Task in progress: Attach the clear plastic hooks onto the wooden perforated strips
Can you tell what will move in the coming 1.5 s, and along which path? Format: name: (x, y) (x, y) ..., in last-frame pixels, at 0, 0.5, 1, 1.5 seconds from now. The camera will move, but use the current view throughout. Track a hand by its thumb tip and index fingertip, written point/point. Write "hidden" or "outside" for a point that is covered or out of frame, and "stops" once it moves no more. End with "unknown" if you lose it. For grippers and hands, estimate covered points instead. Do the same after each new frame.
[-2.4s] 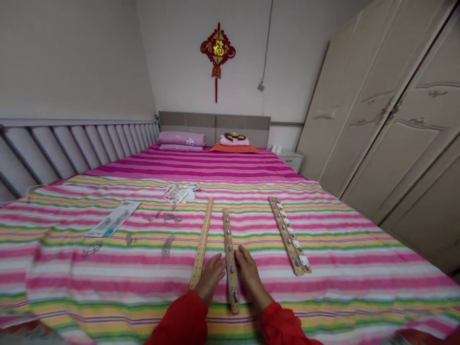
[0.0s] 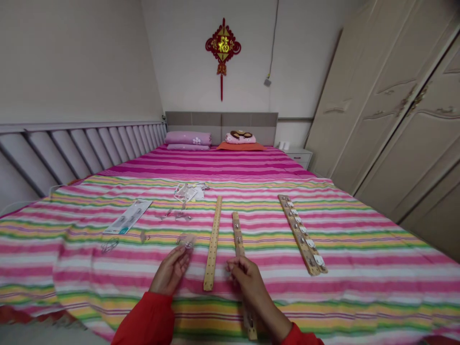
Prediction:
clear plastic hook: (186, 243) (229, 263) (241, 267) (242, 257)
left hand: (185, 250)/(183, 246) (221, 262)/(222, 260) (228, 271)/(238, 272) (231, 262)/(233, 247)
right hand: (228, 262)/(229, 265) (243, 247)/(238, 257) (244, 256)/(240, 257) (248, 252)/(247, 249)

